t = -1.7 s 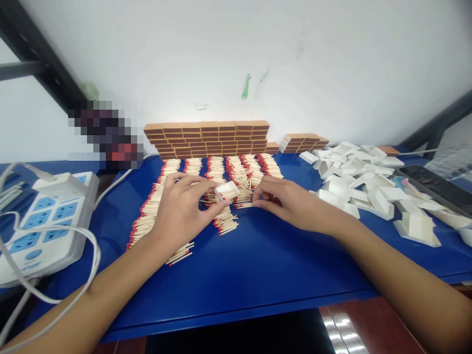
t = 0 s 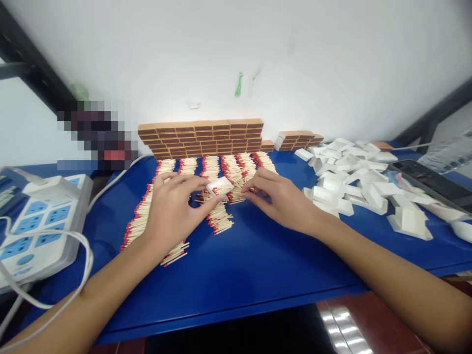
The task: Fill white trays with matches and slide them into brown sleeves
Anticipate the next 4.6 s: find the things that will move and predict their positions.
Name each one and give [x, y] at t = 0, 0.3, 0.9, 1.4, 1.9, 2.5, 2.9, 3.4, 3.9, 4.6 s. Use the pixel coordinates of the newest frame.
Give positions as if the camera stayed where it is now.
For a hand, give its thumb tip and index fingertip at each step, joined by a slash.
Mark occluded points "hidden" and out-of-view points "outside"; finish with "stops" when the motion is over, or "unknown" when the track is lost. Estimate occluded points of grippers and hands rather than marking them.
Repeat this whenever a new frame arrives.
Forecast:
white matchbox tray: [220, 187] [219, 186] [219, 187] [219, 188] [220, 188] [232, 202] [219, 186] stops
left hand: [221, 196]/[211, 187] [221, 194]/[209, 187] [222, 195]/[210, 189] [222, 195]/[209, 189] [221, 195]/[210, 189] [231, 209]/[224, 196] [221, 195]/[209, 188] stops
right hand: [245, 194]/[242, 195] [242, 202]/[241, 204] [242, 201]/[241, 203] [241, 201]/[244, 204] [240, 204]/[242, 205] [244, 190]/[245, 192] [244, 193]/[243, 194] [241, 200]/[243, 204] [243, 201]/[246, 204] [242, 204]/[246, 207]

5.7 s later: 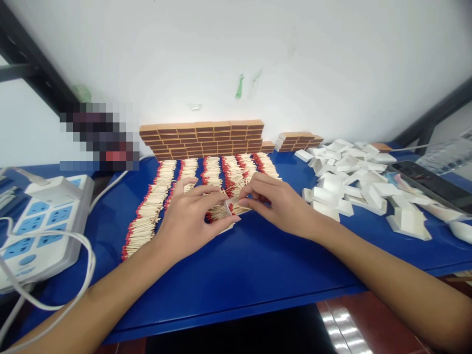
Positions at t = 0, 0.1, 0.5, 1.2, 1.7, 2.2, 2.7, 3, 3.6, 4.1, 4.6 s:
white matchbox tray: [236, 206] [235, 200] [223, 190] [223, 190] [232, 204] [222, 189] [220, 187] [221, 188] [221, 188] [221, 189] [234, 203]
left hand: [237, 216]/[230, 201] [234, 213]/[227, 199] [224, 198]/[212, 190] [224, 197]/[213, 189] [232, 211]/[224, 200] [224, 196]/[213, 189] [223, 195]/[212, 187] [224, 195]/[212, 188] [222, 195]/[211, 188] [223, 196]/[212, 190] [235, 212]/[228, 198]

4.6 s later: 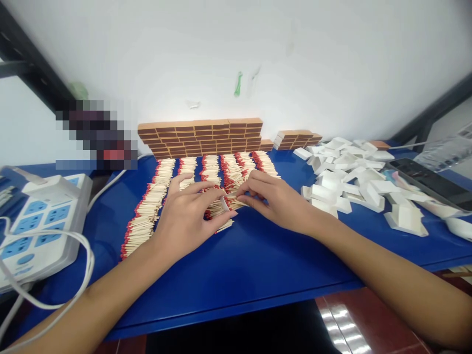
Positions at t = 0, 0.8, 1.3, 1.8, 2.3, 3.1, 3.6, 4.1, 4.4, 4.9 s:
white matchbox tray: [233, 202] [219, 184] [232, 201] [225, 190] [219, 185] [220, 186] [223, 190] [238, 205] stops
left hand: [234, 210]/[227, 197] [221, 193]/[208, 186] [231, 209]/[225, 198] [227, 199]/[216, 188] [223, 194]/[209, 186] [223, 195]/[209, 186] [225, 197]/[214, 191] [238, 215]/[230, 201] stops
right hand: [241, 197]/[240, 198] [243, 199]/[245, 203] [245, 193]/[247, 195] [246, 190]/[247, 194] [243, 197]/[243, 200] [247, 203]/[251, 206] [248, 203]/[257, 209] [243, 195]/[247, 199] [244, 195]/[242, 197] [246, 198]/[235, 201]

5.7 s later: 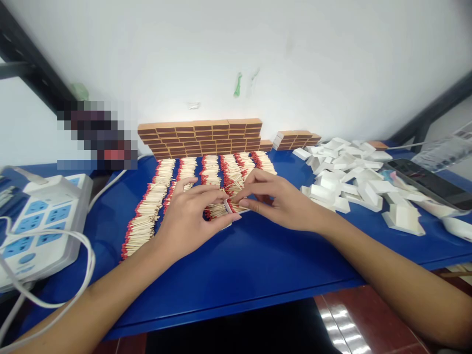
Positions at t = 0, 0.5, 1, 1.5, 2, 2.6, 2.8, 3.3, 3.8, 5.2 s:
white matchbox tray: [237, 205] [235, 200] [237, 206] [238, 206] [238, 205] [239, 207] [238, 207] [238, 207] [237, 208] [221, 184]
left hand: [238, 214]/[231, 201] [236, 210]/[225, 199] [239, 216]/[231, 202] [239, 217]/[231, 203] [238, 215]/[231, 201] [240, 218]/[231, 204] [239, 217]/[230, 203] [240, 219]/[232, 203] [240, 219]/[232, 204] [223, 193]/[210, 185]
right hand: [242, 203]/[235, 204] [249, 209]/[252, 202] [246, 201]/[245, 204] [246, 204]/[244, 204] [248, 207]/[252, 205] [247, 205]/[248, 209] [246, 206]/[247, 209] [245, 209]/[243, 213] [245, 209]/[240, 214] [245, 198]/[247, 200]

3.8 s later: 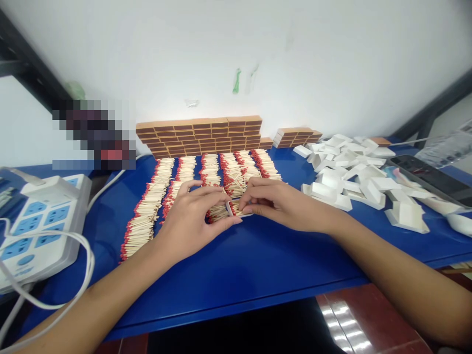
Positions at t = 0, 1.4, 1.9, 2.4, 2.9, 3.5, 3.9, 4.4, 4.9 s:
white matchbox tray: [237, 207] [220, 183] [222, 185] [228, 193] [236, 199] [219, 183] [221, 185] [220, 188] [233, 196]
left hand: [241, 219]/[232, 203] [222, 192]/[210, 184] [224, 194]/[212, 186] [227, 201]/[220, 188] [235, 209]/[228, 196] [221, 191]/[209, 183] [221, 192]/[211, 183] [223, 196]/[213, 187] [231, 205]/[224, 193]
right hand: [246, 208]/[240, 214] [245, 197]/[247, 199] [247, 198]/[251, 201] [250, 191]/[240, 180] [236, 191]/[237, 193] [241, 201]/[243, 205] [240, 197]/[239, 200] [247, 188]/[250, 192] [244, 191]/[243, 195]

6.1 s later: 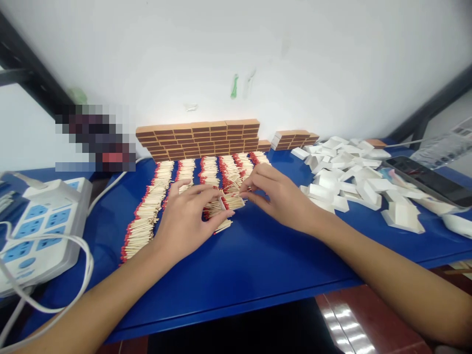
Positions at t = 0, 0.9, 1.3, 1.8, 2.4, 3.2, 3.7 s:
white matchbox tray: [232, 202] [233, 200] [216, 182] [234, 202] [217, 184] [217, 185] [230, 196]
left hand: [230, 210]/[224, 197] [231, 207]/[225, 194] [216, 190]/[206, 183] [232, 210]/[226, 199] [220, 193]/[208, 186] [220, 192]/[207, 186] [230, 206]/[223, 194]
right hand: [244, 192]/[244, 195] [244, 193]/[243, 195] [241, 204]/[245, 206] [242, 193]/[245, 195] [243, 193]/[241, 194] [240, 198]/[242, 202] [239, 196]/[241, 198]

